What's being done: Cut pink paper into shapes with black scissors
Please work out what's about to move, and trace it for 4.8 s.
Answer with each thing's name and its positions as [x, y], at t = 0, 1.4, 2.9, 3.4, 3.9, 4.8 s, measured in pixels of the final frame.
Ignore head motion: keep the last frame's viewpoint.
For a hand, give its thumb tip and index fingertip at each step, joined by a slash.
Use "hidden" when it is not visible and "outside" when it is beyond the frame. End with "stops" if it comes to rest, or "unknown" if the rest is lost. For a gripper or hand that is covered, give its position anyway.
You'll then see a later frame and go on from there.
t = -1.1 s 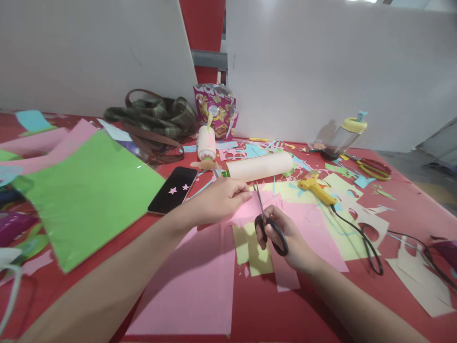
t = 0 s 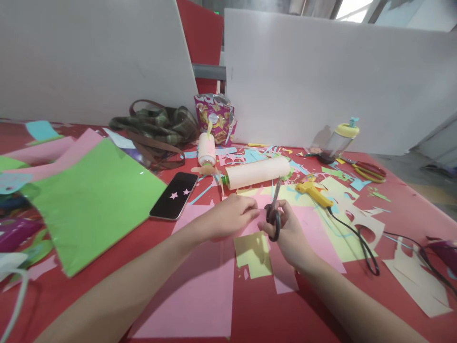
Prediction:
black scissors: [274, 212] [268, 212] [263, 211] [260, 215] [259, 221] [280, 203]
pink paper sheet with cutouts: [260, 217] [260, 217] [248, 219] [247, 231] [245, 236] [236, 194]
rounded pink paper strip: [257, 203] [222, 205] [241, 207] hidden hidden [241, 214]
left hand: [260, 210]/[252, 222] [209, 199]/[209, 206] [231, 217]/[232, 221] [234, 223]/[233, 215] [241, 249]/[252, 233] [225, 218]/[234, 205]
right hand: [261, 224]/[276, 214] [263, 217]/[268, 211] [266, 219]/[266, 209] [265, 223]/[264, 216] [258, 229]/[261, 217] [284, 206]/[285, 199]

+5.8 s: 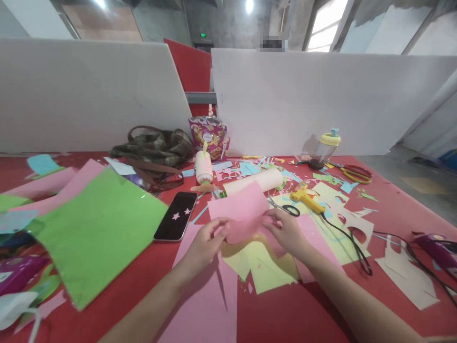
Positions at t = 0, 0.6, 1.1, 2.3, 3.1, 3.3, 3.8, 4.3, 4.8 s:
pink paper sheet with cutouts: [239, 212] [248, 250] [244, 223] [245, 237] [244, 228] [234, 207] [220, 201] stops
rounded pink paper strip: [244, 230] [247, 236] [247, 230] [249, 221] [255, 210] [261, 204] [257, 217] [255, 220] [253, 219]
right hand: [267, 222]/[266, 221] [266, 228]/[263, 226] [268, 226]/[267, 231] [269, 220]/[267, 225] [273, 214]/[273, 220] [274, 213]/[275, 217] [272, 228]/[273, 232] [270, 232]/[262, 224] [270, 233]/[262, 234]

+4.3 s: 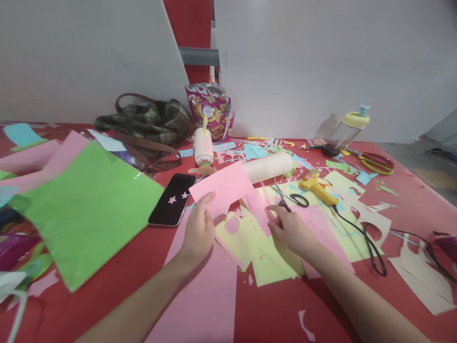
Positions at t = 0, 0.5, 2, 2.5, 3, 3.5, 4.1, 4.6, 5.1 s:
pink paper sheet with cutouts: [223, 188] [222, 188] [237, 193] [236, 194] [245, 208] [248, 216] [245, 217] [238, 209] [240, 209]
rounded pink paper strip: [258, 209] [257, 208] [237, 200] [235, 198] [243, 215] [244, 214] [244, 207] [237, 215] [237, 213]
small pink paper scrap: hidden hidden hidden hidden hidden hidden hidden [258, 238] [279, 207]
left hand: [208, 211]/[215, 194] [207, 209]/[212, 193] [214, 207]/[220, 194] [213, 206]/[220, 193] [222, 213]/[231, 205] [228, 218]/[231, 201] [224, 212]/[228, 214] [216, 212]/[226, 211] [217, 210]/[225, 209]
right hand: [275, 223]/[266, 214] [274, 224]/[265, 224] [267, 220]/[265, 218] [268, 220]/[265, 208] [264, 222]/[264, 213] [268, 218]/[271, 223] [268, 219]/[272, 220] [260, 255]/[253, 242] [297, 197]/[307, 185]

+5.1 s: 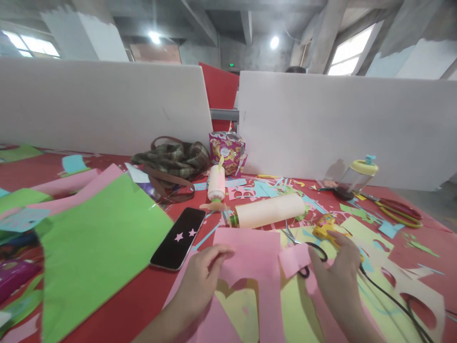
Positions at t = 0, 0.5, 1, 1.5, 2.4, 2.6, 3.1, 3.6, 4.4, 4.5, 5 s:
pink paper sheet with cutouts: [250, 257] [253, 271] [259, 273] [260, 274] [256, 311] [255, 336] [257, 335] [260, 339] [252, 276] [252, 276] [252, 291]
rounded pink paper strip: [246, 262] [255, 264] [258, 264] [260, 267] [256, 310] outside [253, 334] outside [243, 287] [244, 289] [243, 301]
small pink paper scrap: [294, 259] [311, 255] [311, 255] [311, 255] [311, 255] [311, 255] [311, 255] [311, 255] hidden hidden hidden
left hand: [226, 255]/[235, 255] [232, 265]/[241, 261] [236, 269]/[242, 256] [239, 267]/[242, 257] [233, 267]/[241, 253] [253, 311]/[258, 302] [253, 316]/[255, 321] [257, 324]/[257, 326] [238, 272]/[228, 229] [239, 272]/[226, 229] [243, 285]/[241, 238]
right hand: [315, 249]/[324, 234] [277, 279]/[278, 263] [283, 274]/[283, 279] [286, 271]/[291, 281] [287, 289]/[287, 298] [277, 301]/[275, 313] [277, 290]/[276, 297] [277, 286]/[279, 292] [313, 256]/[309, 254] [316, 258]/[311, 258] [320, 253]/[311, 249]

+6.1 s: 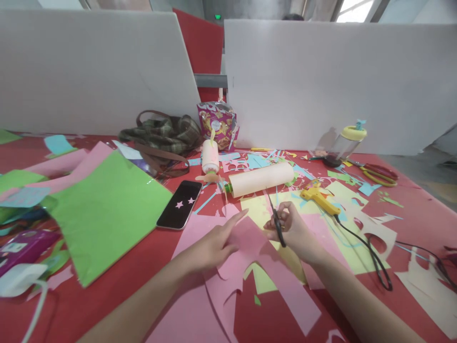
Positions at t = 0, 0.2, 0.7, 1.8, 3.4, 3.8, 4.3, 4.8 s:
black scissors: [276, 223] [271, 231] [292, 209] [301, 209] [283, 216] [281, 217] [284, 215] [285, 214]
pink paper sheet with cutouts: [246, 248] [248, 252] [250, 219] [259, 216] [254, 206] [253, 206] [253, 205] [256, 202]
rounded pink paper strip: [238, 255] [239, 257] [256, 213] [268, 203] [263, 202] [262, 204] [262, 202] [257, 196]
left hand: [237, 245]/[244, 213] [241, 247]/[250, 216] [236, 199]/[233, 186] [255, 210]/[246, 227] [255, 206]/[239, 217] [257, 209]/[239, 220] [256, 205]/[246, 210] [254, 208]/[254, 204]
right hand: [267, 236]/[282, 216] [260, 242]/[274, 222] [280, 214]/[295, 206] [288, 208]/[304, 209] [271, 221]/[285, 213] [269, 221]/[285, 213] [272, 219]/[289, 213] [273, 217]/[291, 213]

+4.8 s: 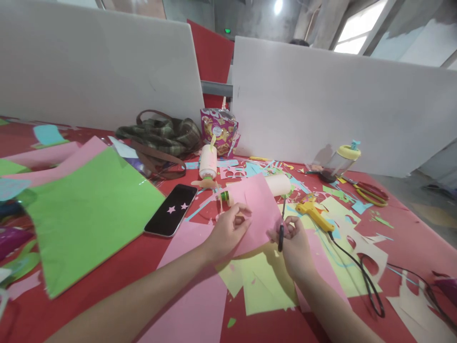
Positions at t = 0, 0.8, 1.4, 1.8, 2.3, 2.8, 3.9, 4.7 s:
black scissors: [281, 229] [280, 230] [265, 240] [264, 240] stops
pink paper sheet with cutouts: [253, 213] [251, 211] [233, 185] [231, 182] [239, 188] stops
rounded pink paper strip: [254, 208] [253, 206] [233, 184] [231, 182] [237, 187] stops
left hand: [251, 220]/[250, 216] [246, 216]/[254, 211] [229, 199]/[233, 189] [231, 198]/[232, 186] [239, 206]/[240, 192] stops
right hand: [269, 231]/[287, 227] [270, 229]/[285, 227] [266, 243]/[265, 240] [267, 243]/[263, 243] [270, 244]/[265, 243] [268, 241]/[265, 247] [263, 246]/[267, 247] [261, 247]/[268, 246]

